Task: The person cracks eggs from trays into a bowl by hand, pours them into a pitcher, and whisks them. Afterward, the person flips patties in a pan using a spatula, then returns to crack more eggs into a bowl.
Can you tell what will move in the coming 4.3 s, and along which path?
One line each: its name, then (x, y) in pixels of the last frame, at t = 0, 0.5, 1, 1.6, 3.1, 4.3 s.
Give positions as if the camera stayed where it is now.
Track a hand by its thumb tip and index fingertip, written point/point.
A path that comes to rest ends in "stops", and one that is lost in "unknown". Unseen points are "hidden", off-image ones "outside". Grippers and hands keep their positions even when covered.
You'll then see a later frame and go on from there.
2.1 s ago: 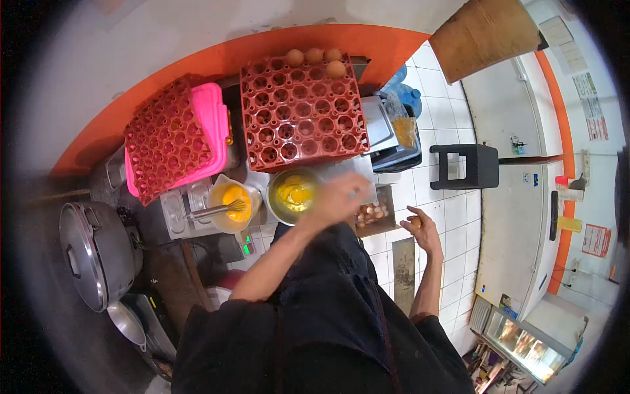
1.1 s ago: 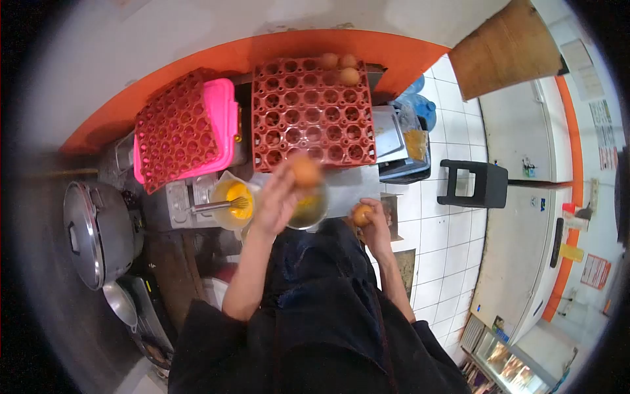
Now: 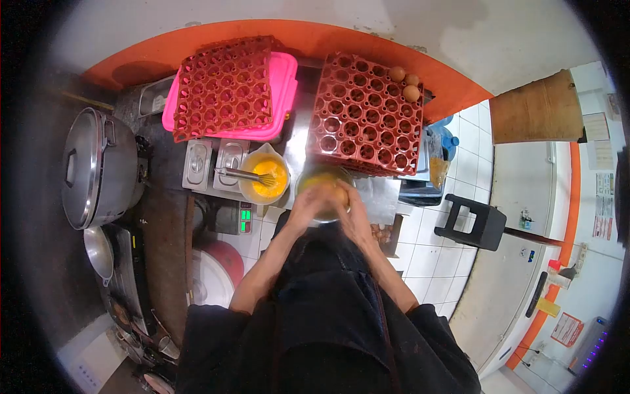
brown egg: (342, 197) (345, 199) (340, 196) hidden (401, 246) (319, 231)
brown egg: (397, 74) (397, 74) (397, 74) (397, 74) (397, 73) (293, 232)
left hand: (325, 193)/(325, 183) (331, 199)/(330, 184) (330, 201)/(326, 185) (324, 203)/(327, 186) (399, 81)/(401, 64) (297, 243)/(289, 224)
right hand: (337, 197)/(343, 181) (335, 201)/(337, 184) (330, 202)/(335, 186) (336, 204)/(336, 188) (394, 240)/(398, 230) (319, 223)/(313, 212)

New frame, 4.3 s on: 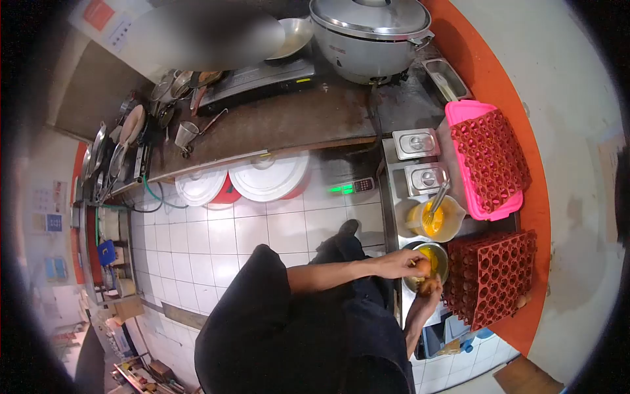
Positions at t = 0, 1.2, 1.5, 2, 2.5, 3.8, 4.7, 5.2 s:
brown egg: (425, 287) (449, 294) (448, 291) (442, 287) (442, 286) (446, 287) (426, 321) (392, 377)
brown egg: (422, 267) (447, 278) (450, 280) (441, 278) (443, 277) (442, 278) (429, 306) hidden
left hand: (423, 276)/(428, 261) (449, 278)/(451, 274) (448, 286)/(454, 278) (438, 284)/(447, 273) (438, 283)/(449, 273) (445, 278)/(451, 272) (425, 304)/(425, 302) (416, 351)/(419, 348)
right hand: (438, 285)/(437, 275) (449, 287)/(455, 281) (444, 287)/(451, 280) (437, 283)/(445, 277) (438, 282)/(446, 276) (443, 284)/(456, 279) (428, 312)/(428, 311) (399, 368)/(398, 370)

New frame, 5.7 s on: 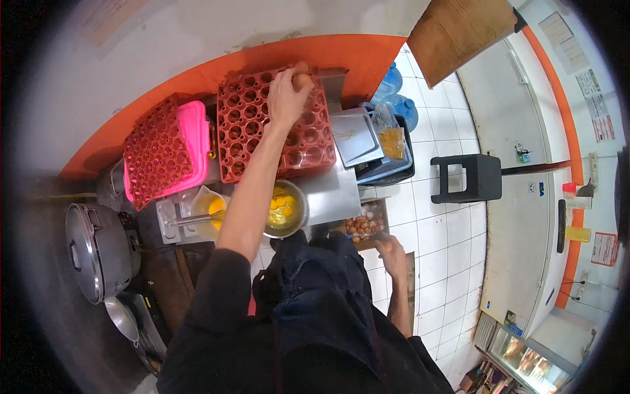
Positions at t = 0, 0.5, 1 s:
brown egg: (385, 235) (366, 221) (291, 205)
brown egg: (302, 82) (290, 83) (268, 218)
left hand: (310, 85)/(296, 71) (278, 88)/(279, 78) (259, 221)/(260, 210)
right hand: (377, 243)/(384, 235) (353, 216)/(354, 209) (284, 209)/(288, 194)

